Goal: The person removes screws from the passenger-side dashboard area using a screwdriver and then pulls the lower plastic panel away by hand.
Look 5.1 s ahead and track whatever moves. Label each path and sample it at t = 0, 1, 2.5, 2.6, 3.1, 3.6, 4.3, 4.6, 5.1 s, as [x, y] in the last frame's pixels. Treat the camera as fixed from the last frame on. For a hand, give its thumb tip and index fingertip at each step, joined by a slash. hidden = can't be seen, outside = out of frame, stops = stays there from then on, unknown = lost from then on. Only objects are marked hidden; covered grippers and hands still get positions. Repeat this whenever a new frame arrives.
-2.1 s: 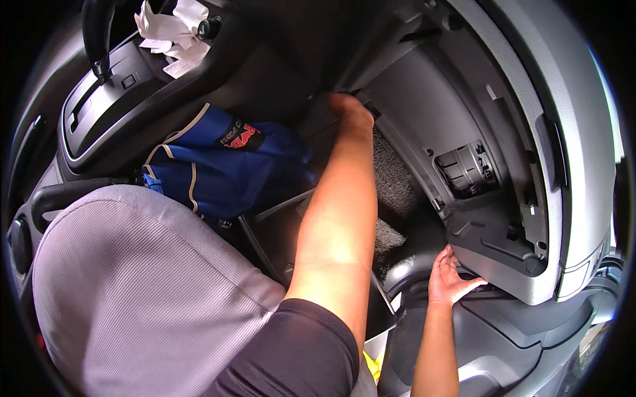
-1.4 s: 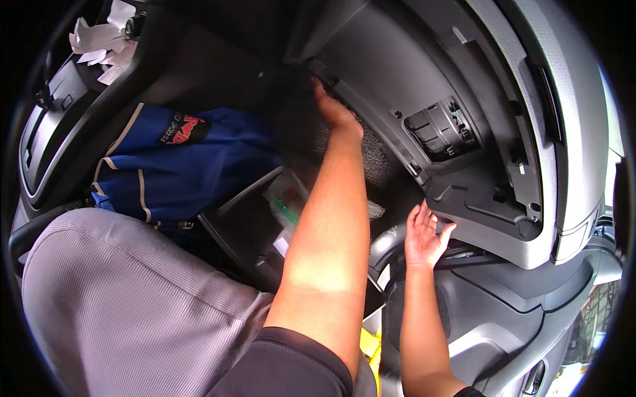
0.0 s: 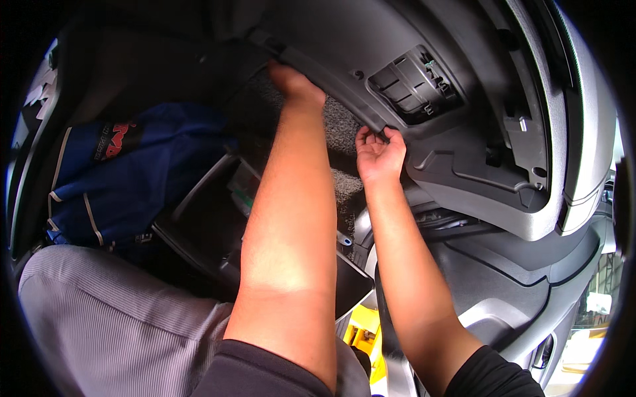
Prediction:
gray plastic dashboard panel: [417, 60] [393, 56] [413, 63] [410, 62] [411, 57] [390, 48] [384, 46] [463, 85] [420, 99]
left hand: [270, 52]/[296, 34] [271, 65]/[278, 56] [279, 61]/[285, 51] [280, 60]/[285, 49] [284, 46]/[294, 40] [484, 38]/[484, 37] [472, 26]/[446, 12] [468, 23]/[449, 18] outside
right hand: [387, 127]/[383, 120] [378, 125]/[379, 123] [438, 164]/[452, 135] [440, 170]/[458, 137] [452, 165]/[459, 139] [476, 65]/[474, 54] [454, 184]/[461, 148] [421, 200]/[422, 165] [346, 235]/[344, 222]

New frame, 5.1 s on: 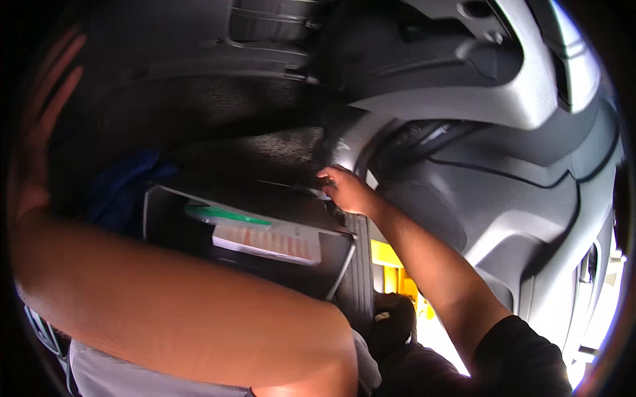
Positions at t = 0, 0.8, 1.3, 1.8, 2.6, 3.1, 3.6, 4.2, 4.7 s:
blue and black screwdriver: [318, 193] [205, 155] [170, 203] [124, 204] [25, 251] [81, 231] [79, 238] [52, 272] [99, 266]
right hand: [329, 188]/[322, 176] [210, 213]/[242, 63] [258, 239]/[321, 45] [240, 240]/[297, 32] [108, 132]/[92, 70] [185, 257]/[162, 63] [180, 239]/[145, 82] [125, 48]/[80, 101] [158, 3]/[124, 45]

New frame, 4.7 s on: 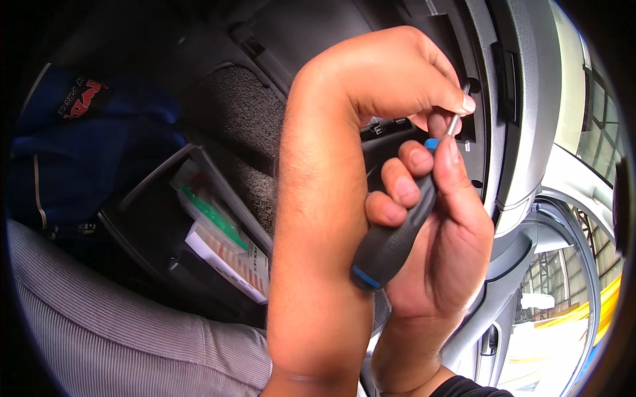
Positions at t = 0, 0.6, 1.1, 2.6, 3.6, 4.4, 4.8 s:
blue and black screwdriver: [422, 194] [413, 175] [399, 173] [403, 162] [416, 177] [417, 169] [392, 159]
left hand: [477, 101]/[461, 124] [439, 113]/[379, 111] [395, 218]/[366, 167] [384, 163]/[371, 190] [401, 219]/[375, 198] [410, 242]/[413, 202] [392, 190]/[353, 197]
right hand: [466, 147]/[433, 116] [444, 160]/[407, 106] [423, 159]/[395, 115] [443, 142]/[407, 111] [448, 136]/[408, 108] [440, 115]/[418, 115] [434, 124]/[405, 90]

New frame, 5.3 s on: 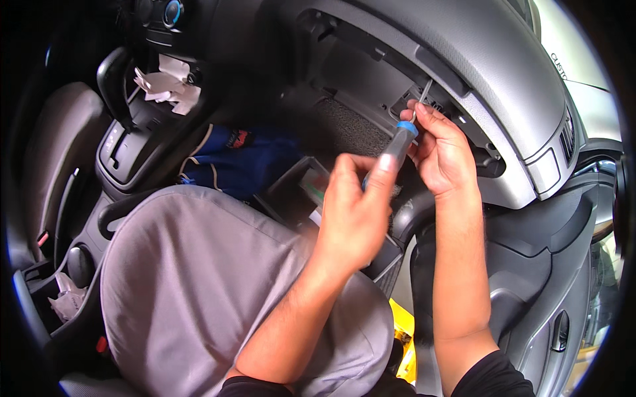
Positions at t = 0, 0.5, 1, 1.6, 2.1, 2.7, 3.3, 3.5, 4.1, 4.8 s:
blue and black screwdriver: [399, 145] [404, 146] [396, 149] [397, 156] [405, 217] [396, 222] [390, 225] stops
gray plastic dashboard panel: [388, 77] [388, 77] [388, 77] [388, 77] [388, 77] [388, 77] [388, 77] [415, 101] [412, 86] [411, 84]
left hand: [397, 171]/[373, 166] [381, 157]/[396, 167] [389, 185]/[365, 156] [385, 187]/[367, 176] [353, 169]/[326, 149] [371, 195]/[355, 176] [342, 62]/[352, 75] [367, 43]/[379, 50] [385, 24]/[391, 36] [392, 25]/[386, 37]
right hand: [419, 104]/[407, 102] [432, 107]/[414, 93] [429, 98]/[415, 96] [430, 94]/[415, 88] [406, 168]/[403, 156] [362, 203]/[359, 207] [391, 223]/[394, 216] [426, 194]/[431, 176] [399, 147]/[413, 126] [401, 153]/[411, 131]

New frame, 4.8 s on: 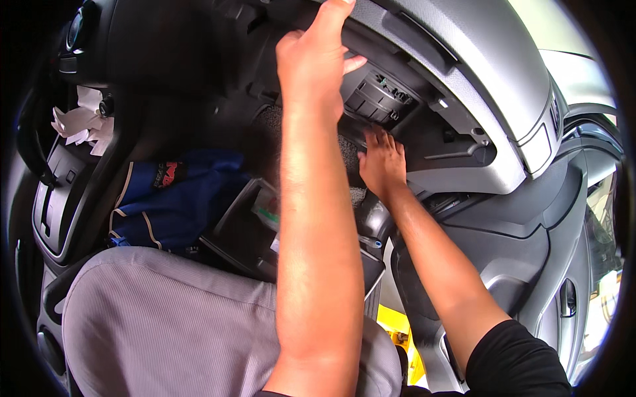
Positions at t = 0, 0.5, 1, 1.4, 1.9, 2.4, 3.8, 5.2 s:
gray plastic dashboard panel: [366, 71] [393, 71] [398, 86] [352, 70] [351, 64] [347, 70] [314, 173] [328, 196]
left hand: outside/[333, 17] [379, 43]/[351, 40] [339, 19]/[335, 18] [351, 29]/[294, 19] [362, 31]/[306, 21] [350, 36]/[298, 25] [198, 85]/[179, 112] [369, 74]/[351, 37]
right hand: [362, 153]/[370, 127] [451, 102]/[434, 99] [487, 124]/[452, 108] [487, 120]/[450, 108] [488, 126]/[461, 121] [477, 125]/[444, 116] [383, 245]/[355, 238] [358, 308]/[346, 302]

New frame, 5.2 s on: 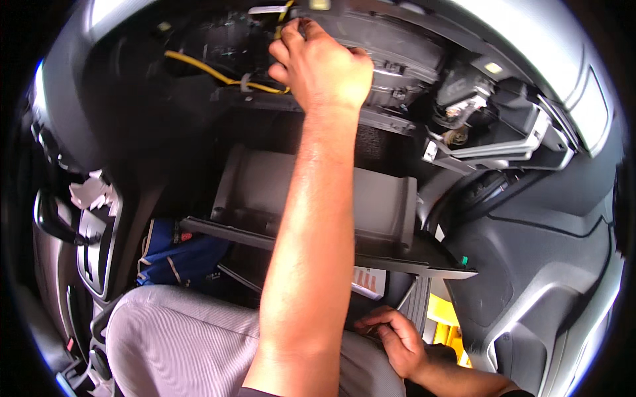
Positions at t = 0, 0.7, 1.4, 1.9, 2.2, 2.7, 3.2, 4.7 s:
left hand: [352, 53]/[312, 20] [311, 46]/[295, 19] [314, 31]/[293, 19] [297, 25]/[289, 14] [288, 30]/[284, 20] [283, 27]/[274, 15] [379, 51]/[346, 42] [370, 30]/[341, 22]

